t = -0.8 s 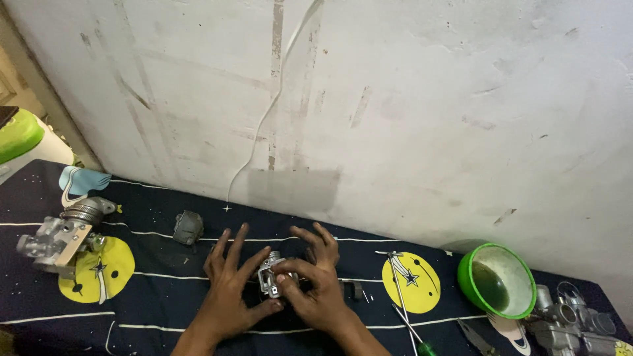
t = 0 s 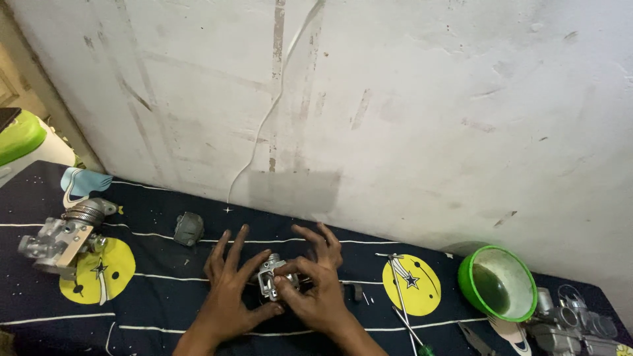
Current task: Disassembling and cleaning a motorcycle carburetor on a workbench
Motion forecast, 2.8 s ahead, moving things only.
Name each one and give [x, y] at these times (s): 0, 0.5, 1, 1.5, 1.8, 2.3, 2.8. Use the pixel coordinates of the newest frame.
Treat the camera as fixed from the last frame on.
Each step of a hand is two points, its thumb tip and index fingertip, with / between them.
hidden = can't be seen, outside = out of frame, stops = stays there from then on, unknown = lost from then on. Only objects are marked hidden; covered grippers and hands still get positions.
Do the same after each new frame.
left hand: [283, 305]/[272, 252] [283, 306]/[271, 255] [281, 306]/[269, 256] [313, 327]/[297, 273] outside/[355, 320] outside/[357, 340] outside/[337, 335]
right hand: [278, 278]/[277, 275] [277, 278]/[278, 276] [277, 283]/[279, 280] [333, 328]/[339, 313] outside/[384, 347] outside/[371, 355] [333, 302]/[338, 284]

